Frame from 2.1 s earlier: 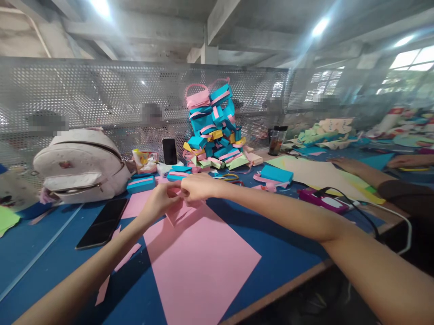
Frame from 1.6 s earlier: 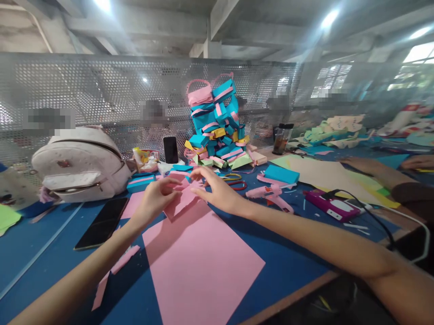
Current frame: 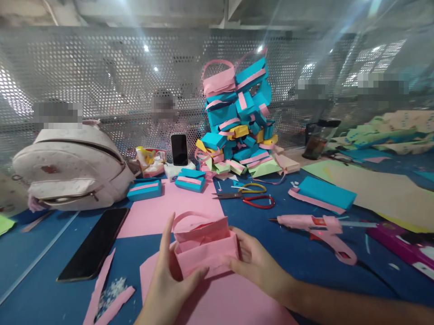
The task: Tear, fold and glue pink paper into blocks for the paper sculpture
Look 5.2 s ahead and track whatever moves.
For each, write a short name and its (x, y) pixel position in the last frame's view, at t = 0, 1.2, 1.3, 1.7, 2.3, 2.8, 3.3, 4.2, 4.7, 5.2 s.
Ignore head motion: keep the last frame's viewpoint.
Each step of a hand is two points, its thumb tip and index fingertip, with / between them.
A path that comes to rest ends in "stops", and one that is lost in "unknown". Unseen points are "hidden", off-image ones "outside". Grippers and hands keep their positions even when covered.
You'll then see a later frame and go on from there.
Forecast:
pink paper handbag with folded flap: (205, 250) (212, 274) (209, 263) (206, 241) (210, 264) (208, 246) (207, 245) (207, 250) (212, 232) (216, 243)
left hand: (206, 256)/(172, 215) (209, 259)/(187, 217) (207, 260)/(184, 217) (194, 247)/(178, 216) (212, 274)/(199, 229) (201, 253)/(192, 227) (198, 251)/(196, 233) (195, 251)/(192, 235) (190, 245)/(182, 220) (222, 300)/(179, 220)
right hand: (220, 263)/(215, 231) (217, 273)/(218, 258) (218, 266)/(218, 252) (231, 241)/(217, 232) (220, 273)/(224, 254) (226, 250)/(219, 236) (227, 250)/(217, 232) (226, 254)/(215, 238) (233, 243)/(219, 215) (222, 278)/(210, 267)

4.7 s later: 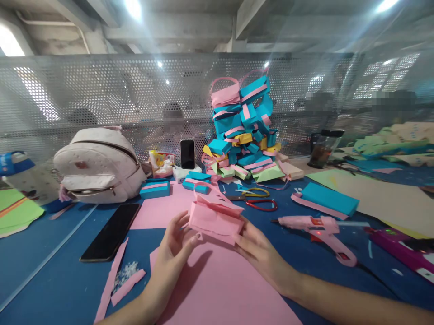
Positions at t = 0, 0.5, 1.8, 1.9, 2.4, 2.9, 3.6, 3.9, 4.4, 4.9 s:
pink paper handbag with folded flap: (216, 221) (219, 231) (212, 233) (213, 234) (212, 237) (211, 238) (210, 237) (210, 237) (210, 237) (206, 248)
left hand: (197, 230)/(190, 211) (223, 276)/(187, 211) (215, 259)/(195, 222) (215, 261)/(197, 224) (212, 266)/(199, 232) (214, 264)/(201, 230) (216, 265)/(209, 244) (216, 263)/(197, 216) (215, 261)/(194, 212) (195, 234)/(183, 208)
right hand: (233, 229)/(222, 208) (224, 259)/(213, 254) (236, 261)/(227, 219) (235, 260)/(225, 224) (236, 260)/(218, 232) (232, 262)/(212, 237) (231, 262)/(214, 229) (231, 266)/(214, 232) (233, 261)/(214, 232) (234, 263)/(211, 243)

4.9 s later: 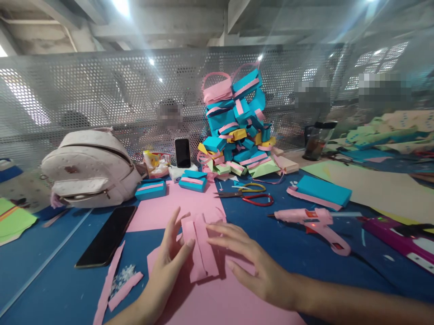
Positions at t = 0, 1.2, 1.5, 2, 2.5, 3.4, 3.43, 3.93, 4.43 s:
pink paper handbag with folded flap: (201, 247) (201, 252) (201, 252) (202, 250) (202, 252) (206, 260) (206, 260) (207, 258) (208, 262)
right hand: (230, 261)/(207, 242) (230, 262)/(208, 243) (230, 262)/(208, 245) (231, 263)/(209, 248) (231, 264)/(210, 253) (229, 258)/(213, 253) (229, 260)/(213, 251) (229, 259)/(213, 227) (222, 284)/(210, 240)

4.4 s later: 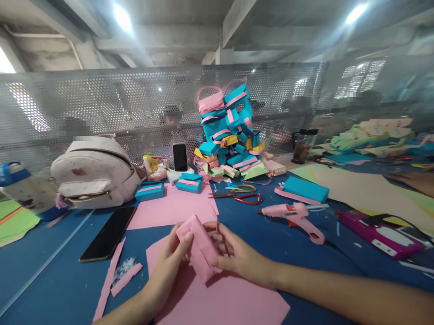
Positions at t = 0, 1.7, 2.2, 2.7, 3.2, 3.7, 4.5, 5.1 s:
pink paper handbag with folded flap: (200, 247) (252, 157) (264, 154) (272, 153) stops
left hand: (192, 231)/(195, 218) (173, 225)/(187, 212) (175, 226)/(189, 214) (179, 232)/(195, 219) (203, 249)/(213, 256) (183, 215)/(186, 206) (188, 224)/(190, 214) (183, 209)/(182, 201)
right hand: (210, 262)/(202, 230) (274, 151)/(271, 139) unknown

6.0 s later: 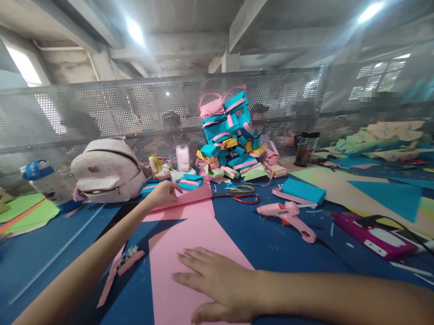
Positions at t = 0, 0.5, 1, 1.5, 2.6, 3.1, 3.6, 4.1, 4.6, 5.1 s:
pink paper sheet: (180, 196) (181, 196) (181, 196) (184, 185) (228, 273) (228, 265) (223, 264) (220, 276) stops
blue paper handbag with pink trim: (235, 102) (235, 102) (235, 102) (235, 102) (235, 102) (235, 102) (235, 102) (235, 102) (219, 169) (187, 230)
left hand: (182, 195)/(182, 191) (182, 193)/(181, 189) (185, 203)/(185, 197) (181, 182)/(181, 176) (193, 317)/(214, 284) outside/(229, 260) (208, 303)/(223, 254) (207, 295)/(219, 261) (198, 255)/(201, 221) (189, 225)/(185, 202)

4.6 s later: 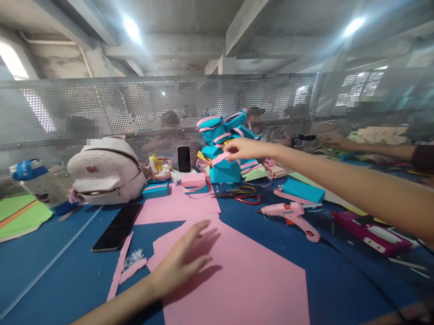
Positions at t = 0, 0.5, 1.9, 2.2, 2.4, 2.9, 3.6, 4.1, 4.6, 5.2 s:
pink paper sheet: (232, 275) (232, 275) (232, 275) (232, 275) (232, 275) (232, 275) (232, 275) (232, 275) (227, 273) (228, 261)
blue paper handbag with pink trim: (225, 169) (212, 230) (250, 178) (257, 188) stops
pink paper handbag with loop handle: (193, 180) (193, 180) (193, 180) (193, 180) (188, 182) (192, 180) (245, 175) stops
left hand: (211, 256)/(211, 222) (200, 226)/(192, 203) (193, 232)/(191, 208) (195, 239)/(196, 213) (195, 245)/(200, 219) (196, 246)/(201, 219) (199, 243)/(204, 219) (216, 267)/(228, 252) outside outside/(250, 304)
right hand: (228, 159)/(233, 158) (200, 220)/(191, 215) (245, 181)/(226, 165) (203, 187)/(196, 176) (194, 188)/(192, 181) (197, 183)/(196, 177) (243, 171)/(235, 164) (213, 213)/(211, 208) (209, 223)/(200, 207) (229, 227)/(217, 211)

